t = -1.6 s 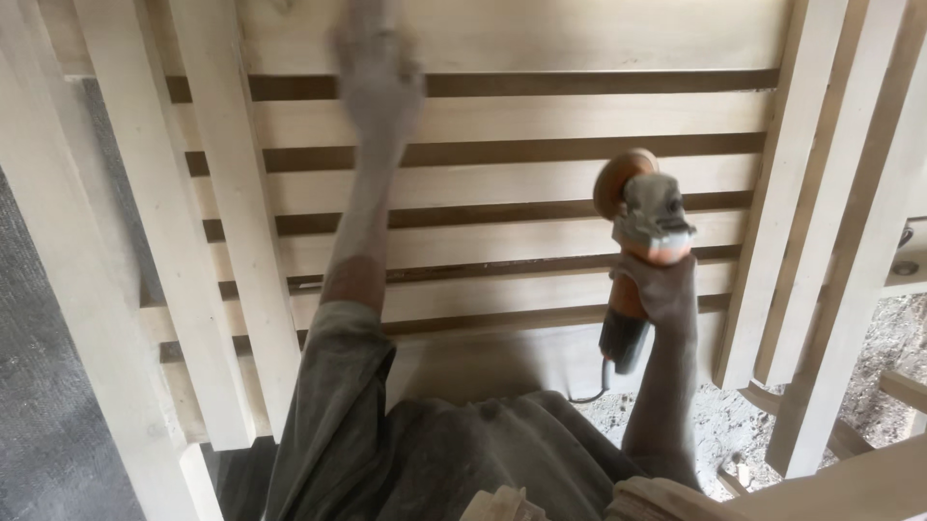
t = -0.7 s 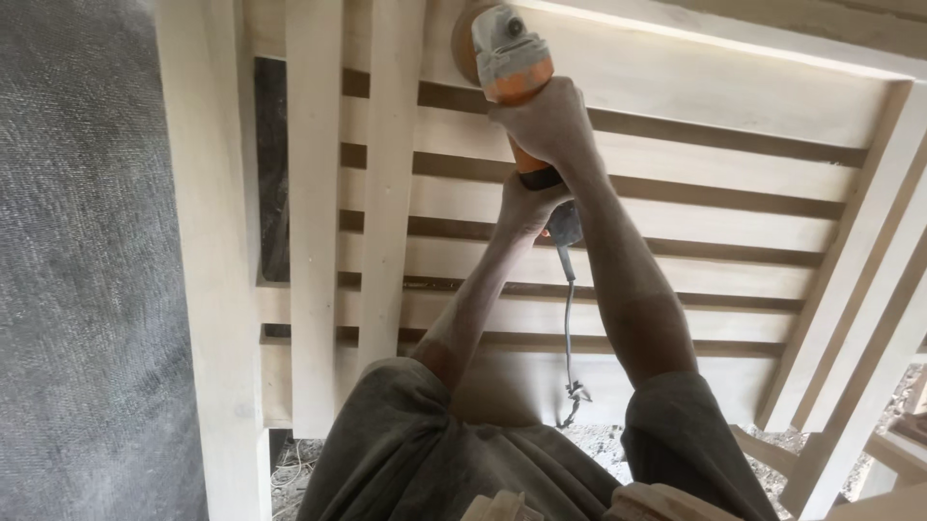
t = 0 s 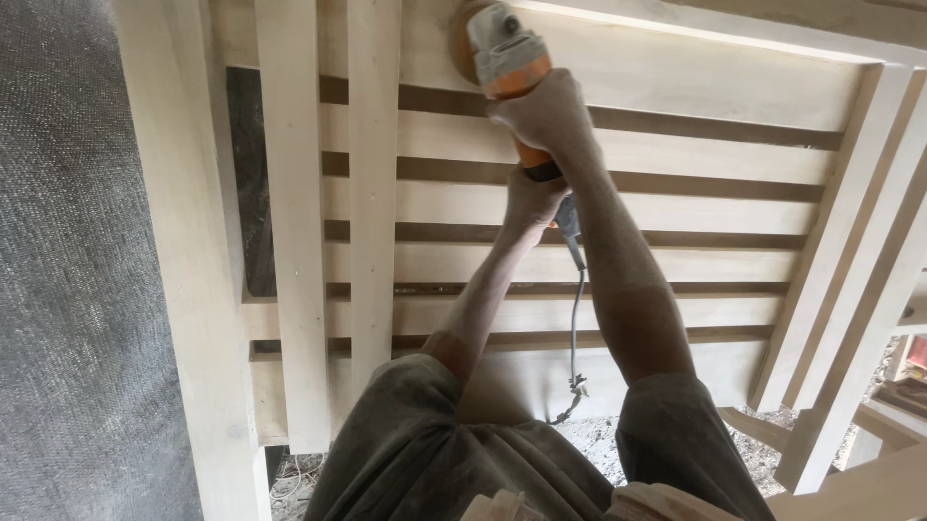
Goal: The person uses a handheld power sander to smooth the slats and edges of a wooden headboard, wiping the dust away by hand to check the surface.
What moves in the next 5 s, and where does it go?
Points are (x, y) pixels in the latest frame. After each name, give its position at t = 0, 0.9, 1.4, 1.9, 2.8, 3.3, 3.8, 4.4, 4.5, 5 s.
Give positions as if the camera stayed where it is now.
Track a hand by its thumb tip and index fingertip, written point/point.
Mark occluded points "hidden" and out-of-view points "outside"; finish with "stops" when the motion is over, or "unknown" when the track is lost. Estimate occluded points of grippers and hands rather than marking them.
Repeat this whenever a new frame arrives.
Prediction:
orange handheld power sander: (521, 104) (563, 85) (729, 123) (707, 113) (766, 87) (905, 104) outside (909, 331) (899, 346) (803, 419)
left hand: (587, 177)/(570, 177) (630, 152)/(614, 157) (780, 205)/(751, 197) (742, 192)/(723, 187) (812, 160)/(781, 164) outside/(890, 185) outside outside outside outside
right hand: (497, 120)/(516, 107) (536, 101)/(557, 85) (700, 134)/(718, 125) (675, 117)/(692, 107) (735, 93)/(752, 81) (868, 102)/(885, 92) (907, 275)/outside (891, 330)/(900, 295) (883, 345)/(895, 308) (787, 414)/(807, 384)

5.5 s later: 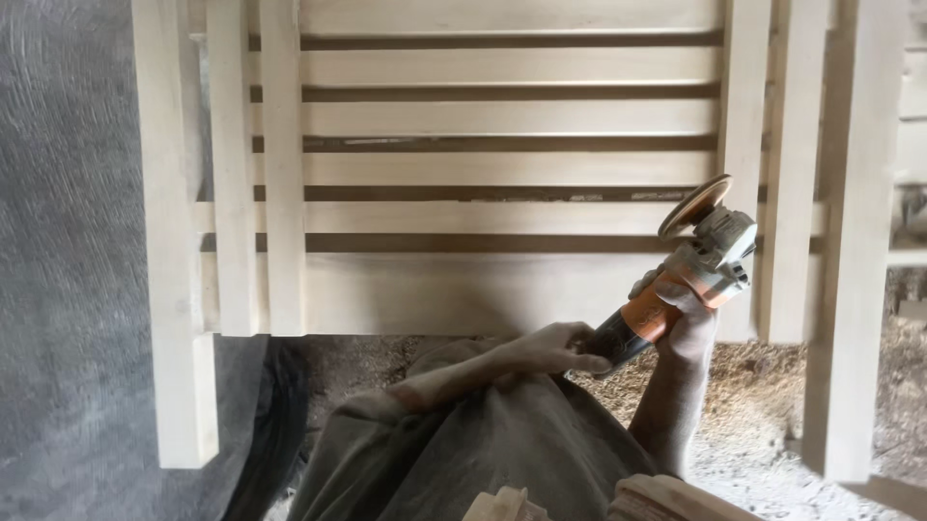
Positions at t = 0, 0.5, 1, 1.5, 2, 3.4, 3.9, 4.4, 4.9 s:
orange handheld power sander: (669, 289) (691, 437) outside outside outside hidden hidden hidden hidden
left hand: (599, 368)/(594, 346) (589, 454)/(565, 449) outside outside outside (596, 313)/(589, 307) (621, 253)/(601, 233) (633, 272)/(611, 254) (641, 267)/(621, 252)
right hand: (666, 295)/(667, 266) (692, 433)/(708, 410) outside outside outside (786, 448)/(785, 453) (736, 277)/(748, 270) (681, 106)/(695, 98) (721, 50)/(716, 57)

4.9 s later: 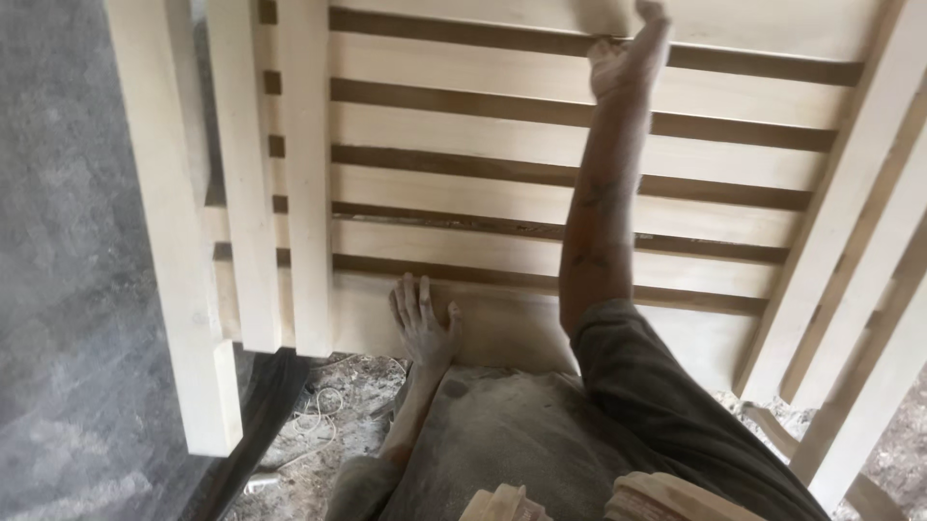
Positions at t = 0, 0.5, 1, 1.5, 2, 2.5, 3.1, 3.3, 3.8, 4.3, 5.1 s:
slatted wooden headboard: (558, 152) (558, 152) (558, 152) (570, 204) (557, 204) (540, 174) (561, 167) (557, 166) (541, 159) (564, 199) (572, 248)
left hand: (451, 305)/(423, 278) (464, 307)/(436, 280) (476, 310)/(445, 282) (392, 346)/(383, 352) (421, 332)/(432, 325) (393, 341)/(417, 335) (335, 208)/(290, 191) (351, 152)/(315, 134) (320, 314)/(279, 303) (352, 202)/(303, 189) (378, 371)/(363, 361)
right hand: (645, 1)/(646, 18) outside outside (628, 71)/(643, 101) (629, 70)/(642, 84) (616, 70)/(626, 96) (617, 84)/(619, 111) (619, 87)/(619, 122) (622, 82)/(612, 109) (626, 97)/(621, 114) (701, 37)/(715, 71)

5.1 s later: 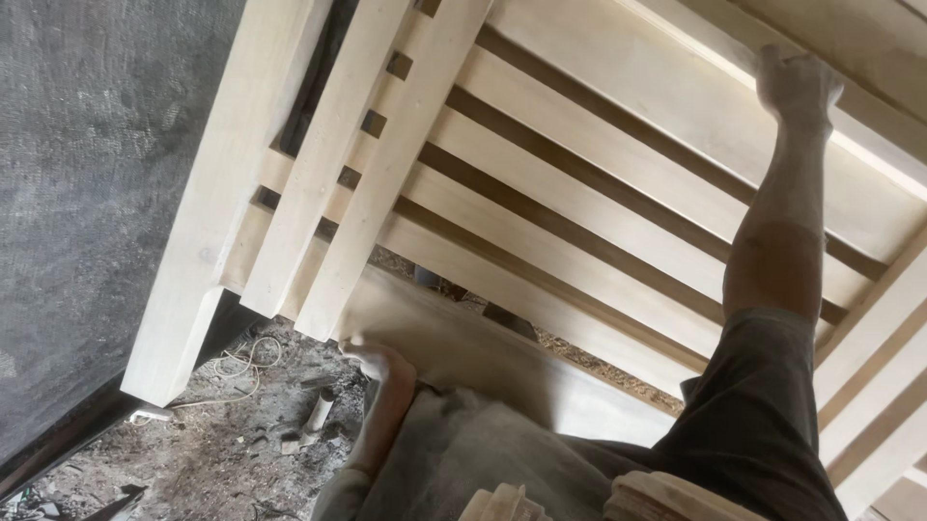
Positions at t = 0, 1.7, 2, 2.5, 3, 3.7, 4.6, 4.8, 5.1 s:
slatted wooden headboard: (608, 224) (630, 238) (608, 271) (562, 360) (599, 395) (520, 405) (444, 452) (452, 437) (454, 416)
left hand: (381, 306)/(366, 294) (562, 67)/(550, 68) (520, 116)/(516, 112) (489, 283)/(506, 258) (577, 362)/(591, 352) (558, 383)/(570, 375) (455, 418)/(463, 409) (438, 380)/(451, 376) (433, 348)/(453, 331)
right hand: (772, 56)/(777, 91) (743, 67)/(731, 110) (720, 119)/(725, 177) (702, 386)/(770, 390) (709, 507)/(735, 471) outside/(708, 471) outside/(533, 497) (531, 495)/(530, 474) (526, 462)/(532, 430)

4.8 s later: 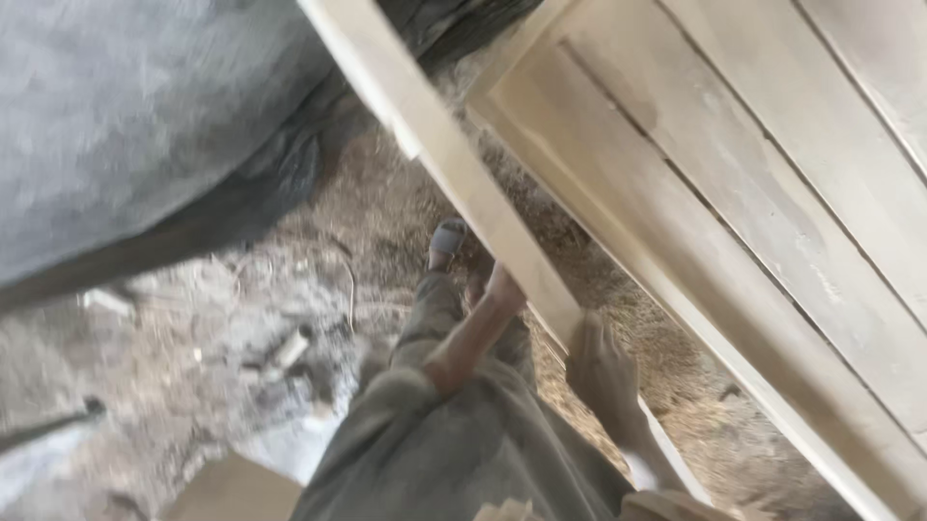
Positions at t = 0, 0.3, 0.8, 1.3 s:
slatted wooden headboard: (521, 268) (523, 261) (515, 243) (586, 216)
left hand: (523, 223)/(536, 223) (525, 199)/(545, 197) (458, 188)/(449, 182) (522, 136)/(524, 96)
right hand: (582, 333)/(589, 312) (583, 311)/(602, 284) (545, 282)/(592, 255) (663, 299)/(706, 298)

